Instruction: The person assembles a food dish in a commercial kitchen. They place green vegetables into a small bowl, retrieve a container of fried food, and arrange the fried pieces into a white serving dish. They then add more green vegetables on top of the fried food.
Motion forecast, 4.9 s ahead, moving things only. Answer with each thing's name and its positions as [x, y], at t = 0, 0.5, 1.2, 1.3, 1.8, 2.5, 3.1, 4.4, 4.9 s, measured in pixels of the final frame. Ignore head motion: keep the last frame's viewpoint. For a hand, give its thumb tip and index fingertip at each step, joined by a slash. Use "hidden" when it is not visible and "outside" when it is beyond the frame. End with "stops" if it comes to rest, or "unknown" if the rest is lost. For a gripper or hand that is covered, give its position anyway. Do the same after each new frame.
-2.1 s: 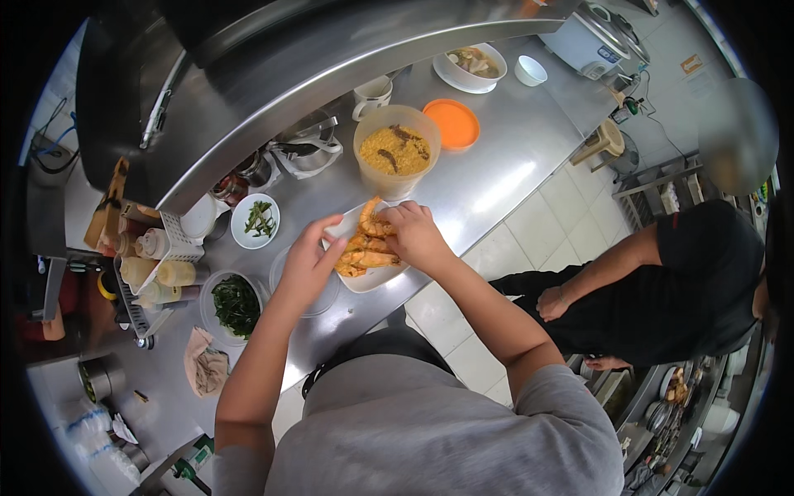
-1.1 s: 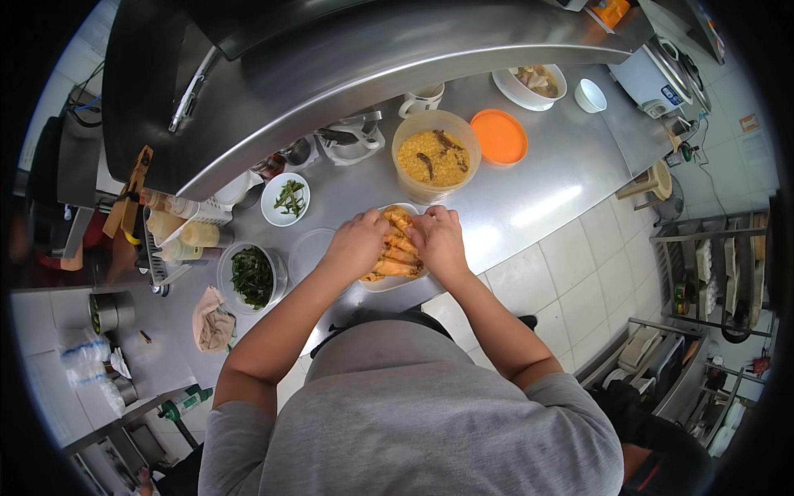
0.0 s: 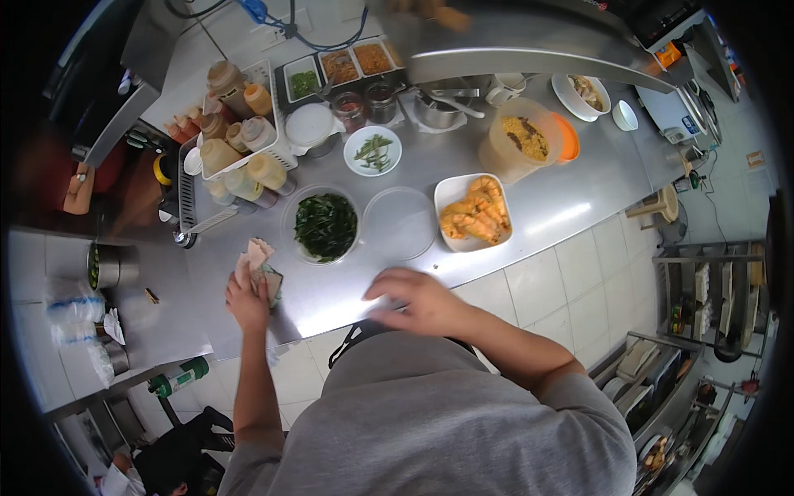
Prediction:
white square serving dish: [473, 212] [473, 212] [473, 212] [473, 212] [471, 233] [469, 234] [470, 236] [465, 205] [464, 206]
beige wiping cloth: [259, 272] [330, 290] [549, 214] [557, 196] [557, 211] [550, 209] stops
left hand: [254, 281]/[242, 266] [242, 304]/[248, 294] [413, 246]/[406, 222] [424, 251]/[413, 227] [417, 225]/[419, 214] [429, 209]/[429, 206] [435, 208]/[437, 205] [451, 235]/[424, 233] [422, 244]/[397, 230]
right hand: [376, 317]/[373, 300] [342, 334]/[329, 320] [526, 222]/[538, 204] [535, 202]/[547, 186] [504, 197]/[503, 188] [485, 210]/[478, 202] [497, 241]/[495, 240] [532, 148]/[516, 131] [521, 137]/[515, 134]

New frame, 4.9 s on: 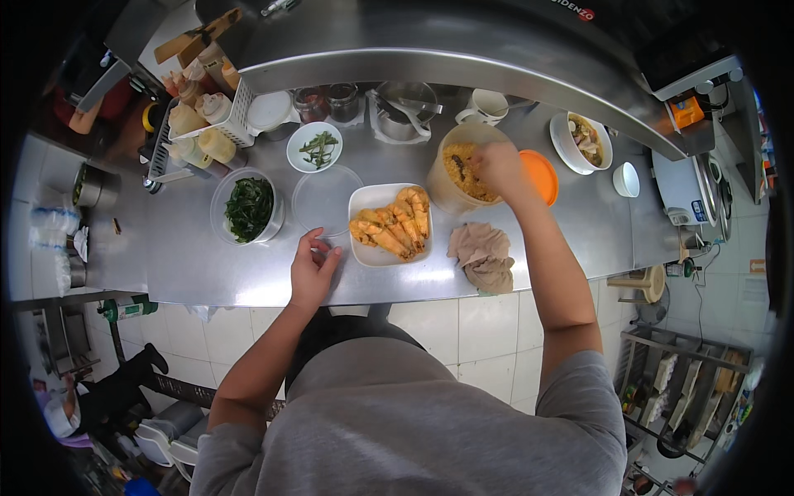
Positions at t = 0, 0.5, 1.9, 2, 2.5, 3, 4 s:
right hand: [481, 166]/[475, 162] [399, 227]/[396, 217] [422, 193]/[412, 188] [407, 197]/[399, 194] [425, 226]/[409, 214] [429, 193]/[417, 177] [480, 154]/[474, 152]

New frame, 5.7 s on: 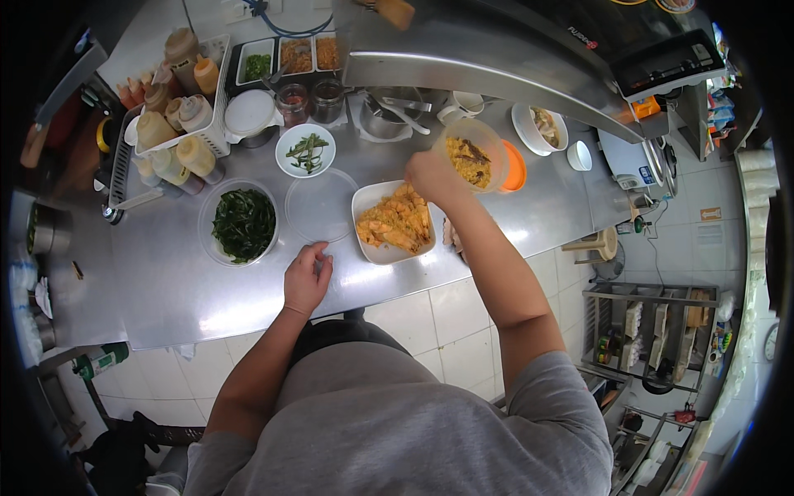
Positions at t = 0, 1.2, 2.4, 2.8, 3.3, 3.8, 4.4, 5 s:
small bunch of green leaves: hidden hidden hidden hidden hidden hidden [231, 228] [374, 195]
left hand: [329, 261]/[324, 247] [329, 261]/[325, 247] [327, 261]/[322, 247] [327, 260]/[323, 248] [328, 261]/[324, 248] [328, 261]/[324, 247] [315, 275]/[311, 261] [314, 273]/[310, 261]
right hand: [415, 174]/[413, 176] [424, 198]/[409, 194] [450, 185]/[438, 168] [473, 153]/[465, 147] [433, 199]/[423, 170] [422, 206]/[413, 197] [245, 234]/[234, 222] [363, 178]/[363, 170]

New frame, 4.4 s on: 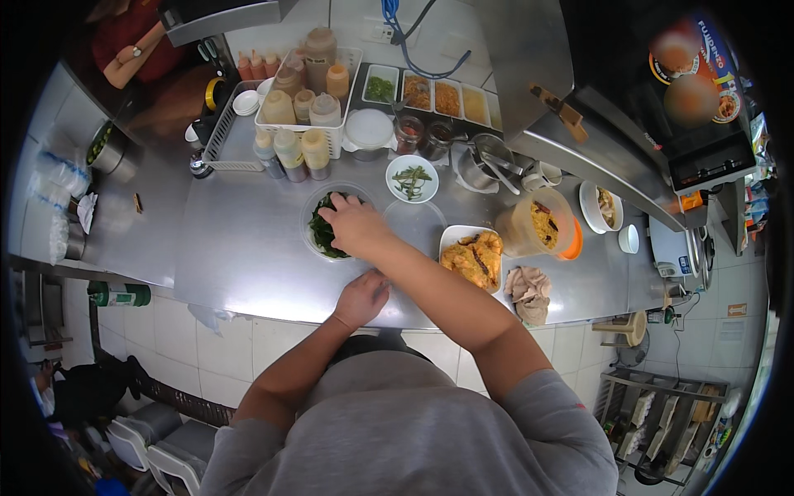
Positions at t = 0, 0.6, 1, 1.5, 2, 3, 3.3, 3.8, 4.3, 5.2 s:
small bunch of green leaves: [328, 223] [466, 234] [478, 263] [481, 263] stops
small bunch of green leaves: hidden hidden hidden hidden hidden [332, 219] [371, 207] [536, 217] [529, 213] [529, 213]
small bunch of green leaves: hidden hidden hidden hidden hidden hidden hidden hidden [340, 218] [468, 195]
left hand: [389, 289]/[389, 276] [388, 287]/[387, 276] [385, 287]/[384, 275] [384, 287]/[384, 275] [384, 286]/[385, 275] [318, 304]/[316, 293] [313, 291]/[312, 278] [339, 293]/[341, 282] [340, 223]/[343, 207] [466, 191]/[466, 181]
right hand: [340, 233]/[331, 219] [462, 217]/[464, 211] [487, 249]/[487, 244] [485, 245]/[485, 239] [489, 262]/[491, 253] [338, 222]/[331, 223] [362, 203]/[365, 196] [567, 210]/[570, 205] [556, 235]/[557, 221] [595, 259]/[598, 251]

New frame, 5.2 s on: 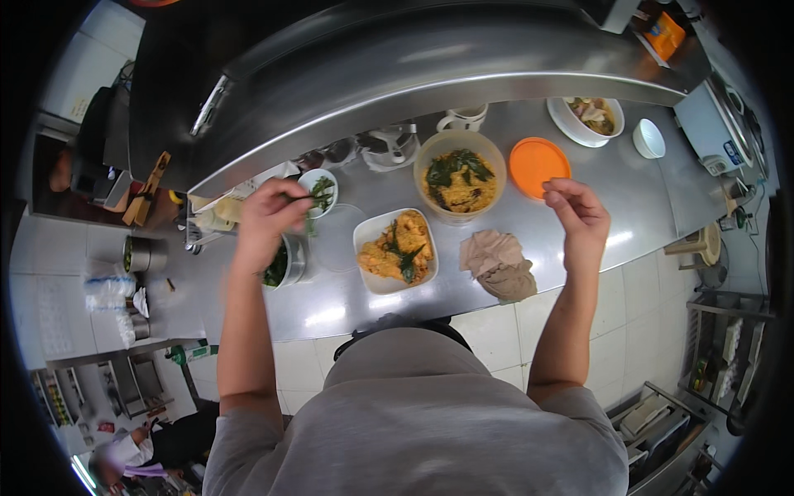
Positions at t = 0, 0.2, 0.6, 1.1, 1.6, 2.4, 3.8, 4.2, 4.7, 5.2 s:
small bunch of green leaves: [313, 205] [437, 173] hidden hidden hidden hidden hidden hidden hidden hidden
left hand: [307, 203]/[302, 193] [431, 180]/[430, 164] [412, 173]/[408, 151] [361, 233]/[359, 210] [352, 247]/[351, 226] [357, 260]/[355, 239] [381, 286]/[364, 274] [375, 284]/[369, 274] [371, 284]/[371, 277] [365, 285]/[362, 277]
right hand: [552, 197]/[554, 183] [532, 188]/[532, 175] [440, 178]/[438, 160] [459, 203]/[450, 164] [463, 181]/[456, 155] [453, 192]/[444, 179] [447, 178]/[443, 179] [449, 169]/[445, 168] [403, 237]/[398, 235] [400, 236]/[397, 233]

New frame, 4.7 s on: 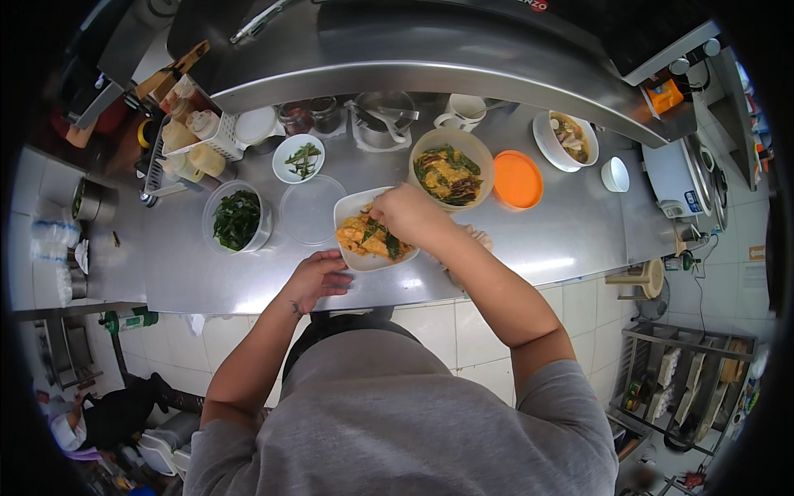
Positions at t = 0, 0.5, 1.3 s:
right hand: [387, 216]/[381, 213] [385, 214]/[381, 211] [449, 161]/[443, 160]

